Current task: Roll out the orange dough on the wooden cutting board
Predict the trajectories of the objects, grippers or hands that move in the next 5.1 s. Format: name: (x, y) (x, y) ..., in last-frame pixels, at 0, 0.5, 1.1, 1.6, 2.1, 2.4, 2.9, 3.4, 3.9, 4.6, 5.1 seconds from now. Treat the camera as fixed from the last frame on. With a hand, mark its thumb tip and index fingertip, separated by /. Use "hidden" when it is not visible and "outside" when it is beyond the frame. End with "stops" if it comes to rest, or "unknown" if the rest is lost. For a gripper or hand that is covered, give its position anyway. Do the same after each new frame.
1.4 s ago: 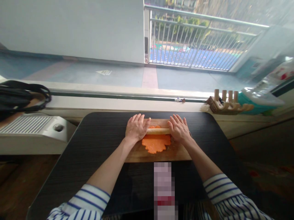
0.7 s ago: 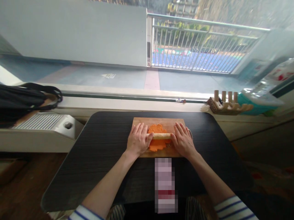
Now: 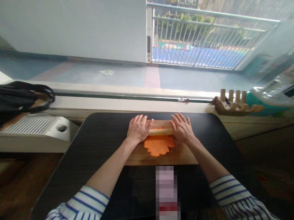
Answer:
wooden rolling pin: (161, 132) (160, 128) (160, 132) (162, 141) (161, 147) (158, 149) (154, 145) (155, 136) (155, 134) (154, 142) (154, 135)
left hand: (152, 121)/(146, 117) (151, 115)/(146, 113) (153, 122)/(147, 117) (152, 140)/(147, 129) (148, 150)/(148, 141) (143, 154)/(144, 145) (144, 149)/(138, 135) (144, 131)/(137, 122) (144, 126)/(137, 119) (145, 144)/(137, 130) (144, 128)/(137, 120)
right hand: (171, 122)/(171, 116) (169, 115)/(170, 111) (171, 123)/(171, 117) (174, 140)/(174, 129) (177, 150)/(174, 141) (173, 152)/(170, 144) (168, 146)/(167, 134) (166, 130)/(166, 123) (165, 125)/(164, 120) (167, 142)/(168, 129) (164, 126)/(166, 119)

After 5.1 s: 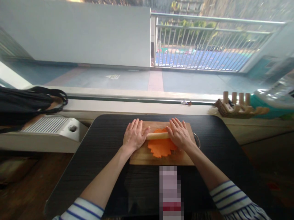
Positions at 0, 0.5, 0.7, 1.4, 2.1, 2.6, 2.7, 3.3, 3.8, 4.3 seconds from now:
wooden rolling pin: (158, 136) (157, 131) (156, 130) (158, 133) (159, 144) (161, 152) (160, 153) (159, 143) (160, 136) (159, 132)
left hand: (148, 129)/(141, 121) (148, 120)/(142, 115) (148, 118)/(142, 115) (149, 126)/(143, 120) (150, 148)/(144, 135) (151, 164)/(145, 146) (151, 166)/(146, 148) (151, 147)/(144, 134) (151, 131)/(144, 122) (151, 124)/(145, 118)
right hand: (168, 128)/(169, 121) (167, 120)/(167, 116) (166, 117)/(166, 114) (168, 124)/(167, 120) (172, 144)/(171, 133) (175, 160)/(173, 146) (176, 163)/(173, 148) (171, 144)/(171, 133) (168, 129)/(169, 124) (168, 123)/(167, 120)

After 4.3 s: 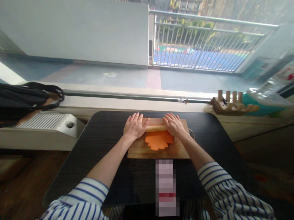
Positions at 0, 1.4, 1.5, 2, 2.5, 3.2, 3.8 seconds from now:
wooden rolling pin: (156, 128) (165, 140) (165, 138) (165, 134) (165, 136) (164, 140) (165, 136)
left hand: (149, 121)/(142, 115) (157, 144)/(153, 131) (157, 141)/(153, 128) (158, 130)/(151, 121) (158, 133)/(151, 123) (157, 142)/(152, 128) (158, 133)/(151, 123)
right hand: (165, 119)/(164, 117) (177, 140)/(175, 131) (176, 136)/(176, 128) (176, 127)/(175, 122) (177, 130)/(176, 123) (178, 139)/(178, 130) (177, 131)/(176, 124)

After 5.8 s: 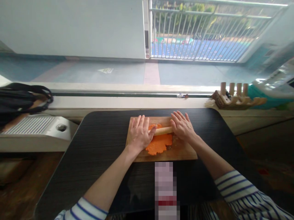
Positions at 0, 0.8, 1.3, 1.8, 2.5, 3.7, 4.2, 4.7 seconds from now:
wooden rolling pin: (162, 131) (158, 123) (159, 127) (160, 136) (162, 149) (151, 141) (151, 141) (151, 138)
left hand: (156, 128)/(148, 118) (150, 111)/(144, 108) (152, 118)/(145, 112) (154, 135)/(147, 124) (150, 157)/(149, 145) (141, 148)/(133, 134) (140, 146)/(133, 133) (139, 139)/(131, 127)
right hand: (172, 121)/(171, 115) (166, 108)/(165, 105) (168, 116)/(167, 111) (171, 132)/(171, 123) (179, 156)/(173, 145) (164, 134)/(164, 126) (164, 134)/(164, 125) (160, 128)/(161, 120)

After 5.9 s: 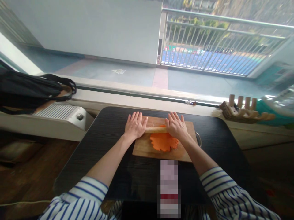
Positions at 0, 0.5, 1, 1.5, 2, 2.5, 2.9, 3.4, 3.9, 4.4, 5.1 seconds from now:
wooden rolling pin: (156, 130) (156, 141) (156, 131) (156, 127) (156, 125) (156, 131) (157, 136) (157, 145) (158, 151) (157, 143) (158, 138)
left hand: (147, 119)/(141, 114) (148, 144)/(140, 128) (148, 122)/(140, 115) (149, 114)/(141, 108) (148, 111)/(142, 107) (149, 123)/(142, 116) (149, 135)/(141, 124) (149, 152)/(141, 136) (148, 166)/(141, 146) (150, 149)/(141, 133) (148, 139)/(145, 132)
right hand: (166, 120)/(168, 114) (169, 141)/(170, 129) (166, 123)/(167, 116) (166, 116)/(166, 111) (167, 112)/(165, 113) (166, 123)/(167, 118) (167, 133)/(167, 125) (169, 151)/(169, 138) (171, 165)/(170, 149) (169, 147)/(169, 135) (169, 140)/(167, 129)

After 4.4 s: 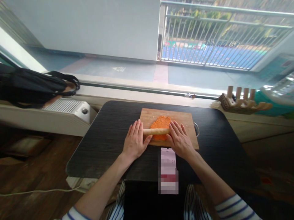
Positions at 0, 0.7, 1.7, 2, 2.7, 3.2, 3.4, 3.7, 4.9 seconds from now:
wooden rolling pin: (157, 131) (158, 127) (160, 131) (160, 127) (161, 134) (160, 134) (161, 130) (161, 127) (160, 131)
left hand: (151, 137)/(142, 123) (149, 128)/(146, 122) (149, 126)/(144, 121) (151, 119)/(144, 114) (151, 133)/(145, 124) (152, 135)/(145, 124) (152, 126)/(146, 118) (153, 117)/(147, 112) (153, 129)/(144, 119)
right hand: (168, 135)/(168, 124) (168, 129)/(166, 119) (172, 124)/(172, 119) (171, 117)/(171, 113) (172, 130)/(173, 121) (172, 131)/(172, 122) (172, 123)/(172, 116) (171, 117)/(172, 111) (171, 126)/(172, 119)

